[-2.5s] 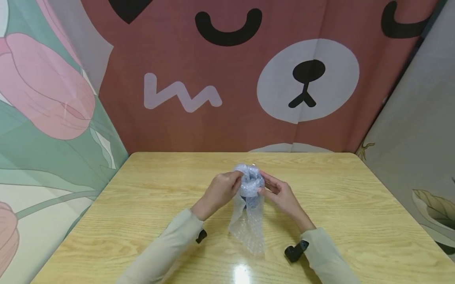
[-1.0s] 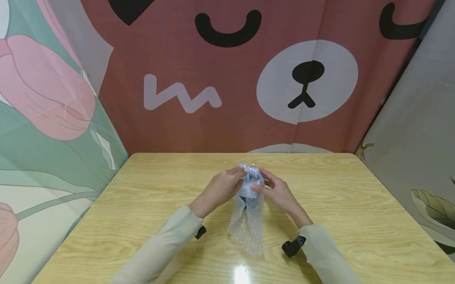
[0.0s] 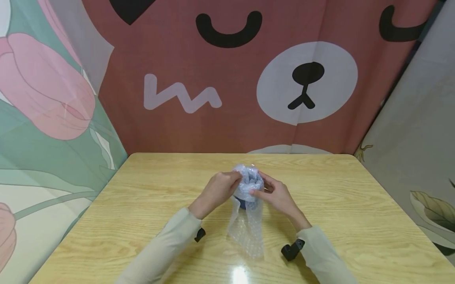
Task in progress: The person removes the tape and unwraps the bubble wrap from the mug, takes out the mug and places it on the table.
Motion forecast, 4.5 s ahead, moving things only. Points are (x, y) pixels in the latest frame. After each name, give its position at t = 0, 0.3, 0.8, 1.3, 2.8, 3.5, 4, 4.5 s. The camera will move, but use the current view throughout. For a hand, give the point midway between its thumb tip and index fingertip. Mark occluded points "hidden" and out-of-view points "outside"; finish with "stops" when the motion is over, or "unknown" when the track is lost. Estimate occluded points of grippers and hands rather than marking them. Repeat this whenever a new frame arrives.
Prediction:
left hand: (243, 180) (243, 178) (241, 176) (239, 172) (243, 177) (241, 172) (238, 167) (233, 165)

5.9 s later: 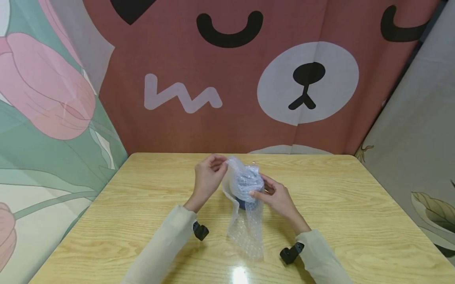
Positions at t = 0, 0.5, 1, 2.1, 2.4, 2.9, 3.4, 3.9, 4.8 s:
left hand: (228, 162) (230, 164) (228, 168) (247, 190) (249, 191) (249, 192) (250, 192) (247, 188) (238, 181)

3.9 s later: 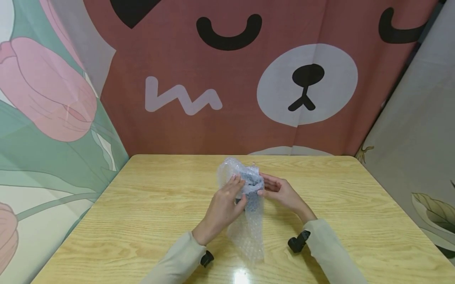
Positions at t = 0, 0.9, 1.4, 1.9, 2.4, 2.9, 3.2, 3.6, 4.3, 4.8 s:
clear bubble wrap sheet: (247, 203) (243, 203) (242, 201) (239, 200) (238, 200) (237, 200) stops
left hand: (247, 189) (238, 182) (234, 179) (228, 178) (224, 178) (224, 177) (223, 176) (225, 177) (224, 179) (221, 178)
right hand: (261, 183) (261, 183) (261, 184) (261, 184) (261, 183) (261, 184) (261, 183) (262, 180) (250, 184) (246, 195)

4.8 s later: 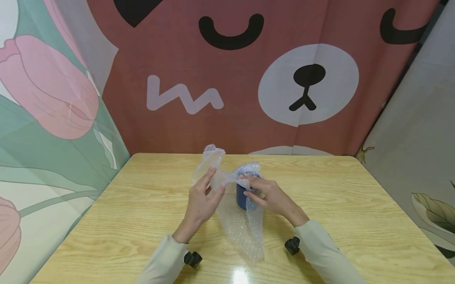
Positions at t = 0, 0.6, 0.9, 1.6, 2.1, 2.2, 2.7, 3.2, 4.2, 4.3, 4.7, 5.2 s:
left hand: (222, 177) (213, 176) (209, 175) (199, 173) (195, 172) (194, 172) (191, 174) (189, 176) (185, 177) (185, 176) (183, 174) (194, 169)

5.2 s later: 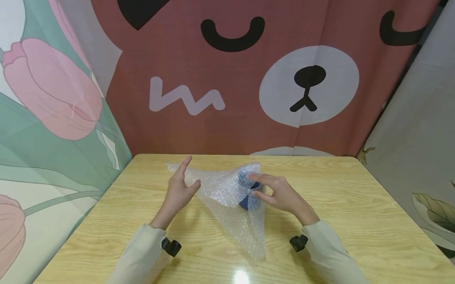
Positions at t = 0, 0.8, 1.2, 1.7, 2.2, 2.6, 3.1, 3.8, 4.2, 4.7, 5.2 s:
left hand: (196, 169) (227, 188) (229, 196) (231, 199) (230, 199) (228, 195) (226, 184) (219, 163) (215, 158) (214, 154) (214, 149)
right hand: (253, 186) (265, 173) (266, 177) (261, 183) stops

